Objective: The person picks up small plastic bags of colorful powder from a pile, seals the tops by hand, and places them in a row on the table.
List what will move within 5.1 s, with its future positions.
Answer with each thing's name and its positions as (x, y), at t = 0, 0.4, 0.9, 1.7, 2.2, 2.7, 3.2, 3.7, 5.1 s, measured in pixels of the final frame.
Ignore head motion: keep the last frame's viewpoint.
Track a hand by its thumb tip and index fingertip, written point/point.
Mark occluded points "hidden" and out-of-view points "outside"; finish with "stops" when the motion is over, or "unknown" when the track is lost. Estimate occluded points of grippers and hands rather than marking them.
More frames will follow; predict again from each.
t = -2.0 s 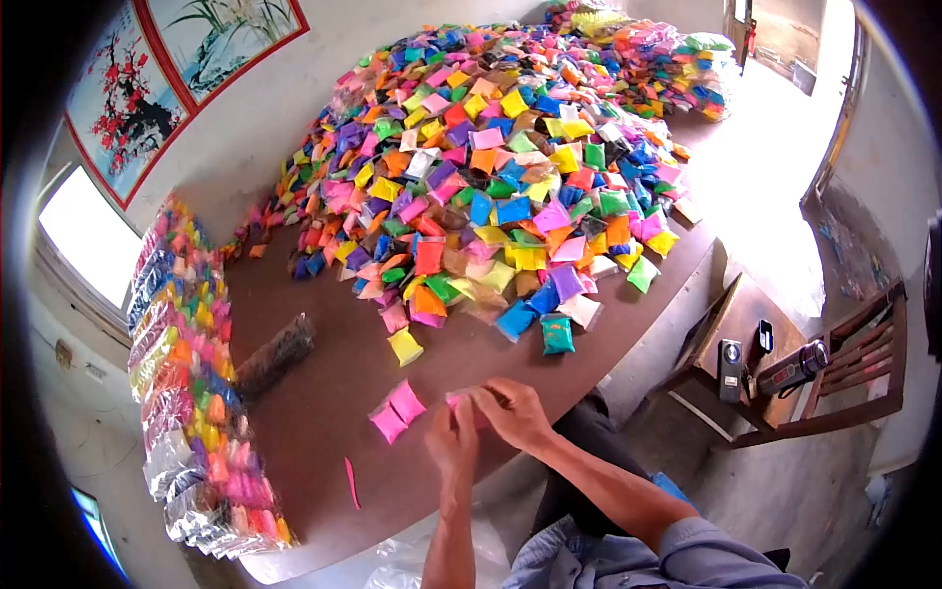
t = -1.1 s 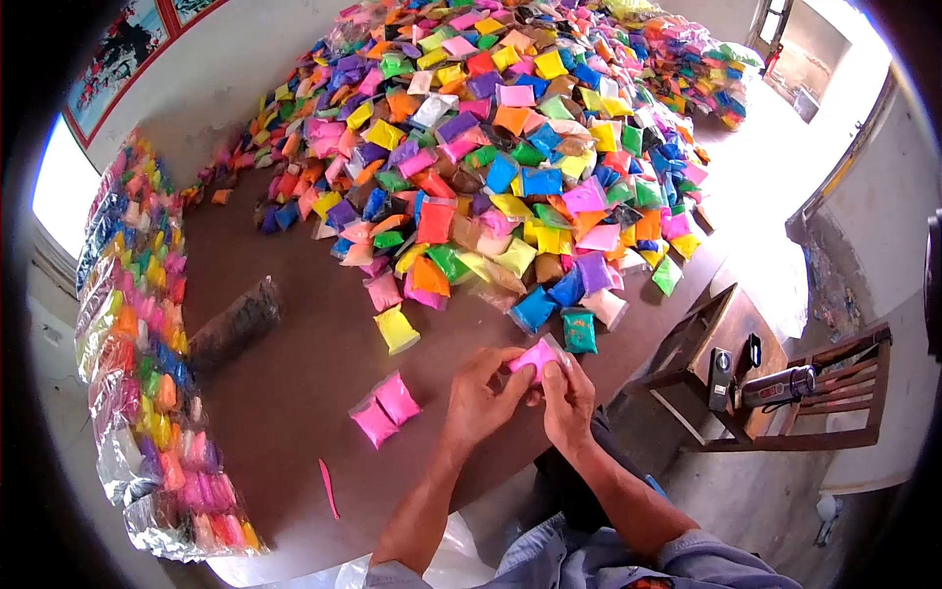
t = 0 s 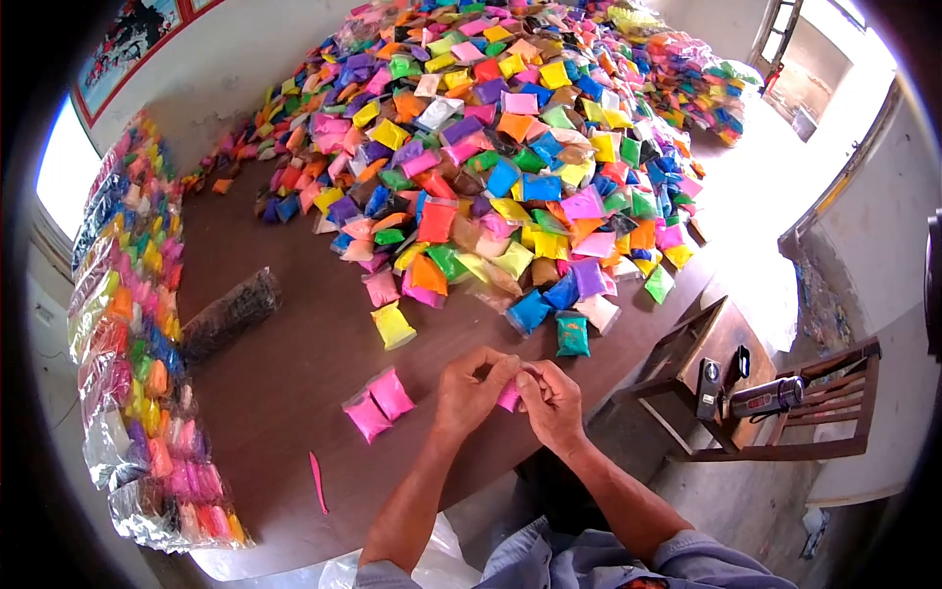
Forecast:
small pink powder bag: (511, 392) (516, 380) (515, 375) (522, 365) (532, 360) (528, 359) (524, 362) (520, 369) (518, 378)
right hand: (521, 375)/(517, 373) (528, 371)/(522, 366) (524, 369)/(521, 361) (533, 365)/(528, 367) (537, 364)/(533, 360) (531, 369)/(531, 357) (527, 371)/(525, 359) (527, 369)/(523, 365) (531, 368)/(524, 368)

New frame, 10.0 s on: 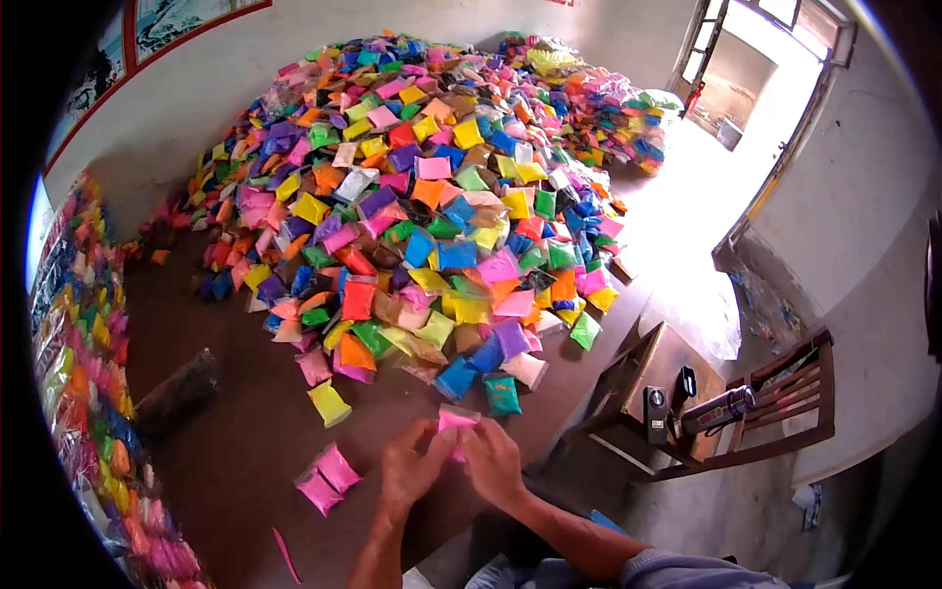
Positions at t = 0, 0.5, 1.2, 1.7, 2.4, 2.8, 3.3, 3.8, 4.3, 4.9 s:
small pink powder bag: (456, 431) (454, 431) (448, 442) (447, 446) (445, 438) (448, 432) (437, 451) (441, 453) (439, 454) (438, 461)
left hand: (449, 433)/(444, 429) (444, 428)/(444, 431) (441, 429)/(443, 428) (433, 424)/(436, 432) (439, 429)/(434, 438) (446, 429)/(447, 428) (430, 455)/(431, 458) (443, 465)/(437, 468) (439, 464)/(431, 465) (431, 463)/(431, 461)
right hand: (465, 433)/(462, 424) (462, 434)/(460, 424) (454, 438)/(452, 432) (457, 437)/(454, 435) (454, 433)/(455, 428) (459, 430)/(458, 422) (453, 448)/(456, 435) (460, 457)/(458, 449) (460, 460)/(454, 443) (459, 463)/(456, 451)

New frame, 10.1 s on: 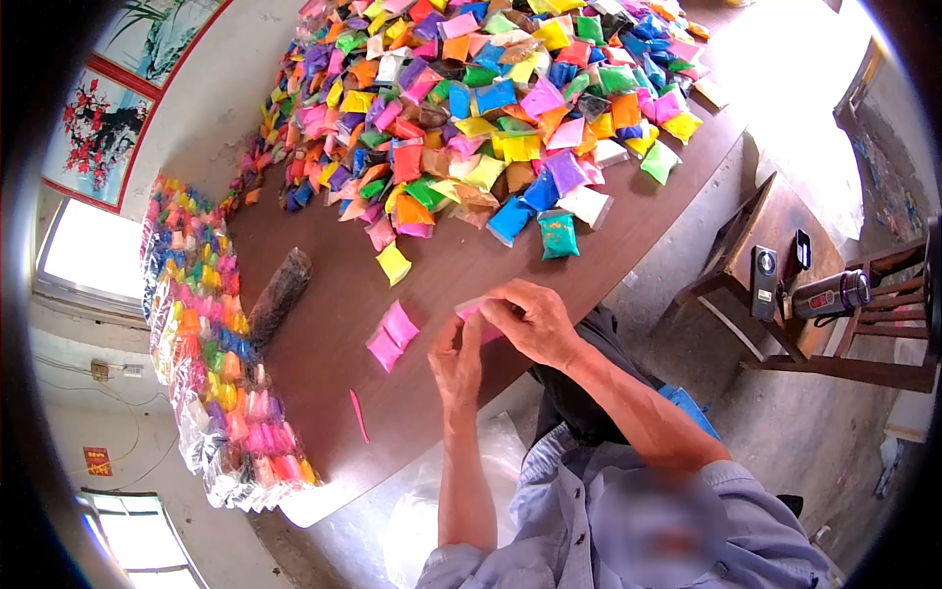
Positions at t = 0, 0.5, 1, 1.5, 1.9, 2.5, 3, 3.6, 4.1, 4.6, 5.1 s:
small pink powder bag: (477, 315) (477, 313) (475, 309) (474, 304) (475, 301) (475, 307) (477, 317) (477, 322) (491, 324) (496, 320) (498, 321)
left hand: (475, 317)/(477, 309) (475, 317)/(480, 316) (479, 318)/(481, 311) (480, 321)/(480, 312) (482, 320)/(479, 308) (473, 320)/(476, 313) (471, 319)/(475, 318) (406, 366)/(401, 360) (357, 428)/(353, 428) (362, 425)/(360, 427) (365, 430)/(363, 434)
right hand: (489, 308)/(489, 296) (489, 307)/(488, 294) (487, 306)/(488, 294) (486, 304)/(490, 292) (487, 306)/(490, 289) (487, 309)/(488, 289) (487, 312)/(487, 296) (485, 314)/(487, 298) (498, 319)/(499, 297) (517, 339)/(510, 319) (525, 339)/(513, 324)

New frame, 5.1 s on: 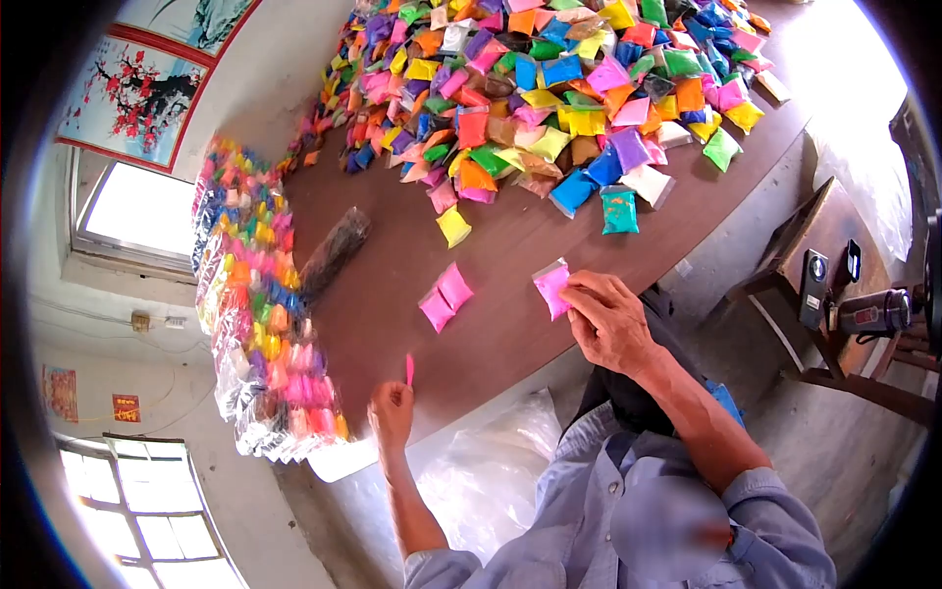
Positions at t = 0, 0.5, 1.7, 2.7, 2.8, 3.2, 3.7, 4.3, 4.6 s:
thin pink plastic knife: (409, 378) (484, 343) (553, 269) (541, 292) (536, 289) (546, 297) (534, 304) (520, 311) (512, 315)
left hand: (406, 390)/(404, 393) (474, 364)/(471, 356) (539, 272)/(537, 269) (529, 301)/(525, 298) (523, 302)/(519, 299) (534, 311)/(531, 307) (545, 321)/(541, 319) (541, 336)/(538, 334) (509, 328)/(504, 329)

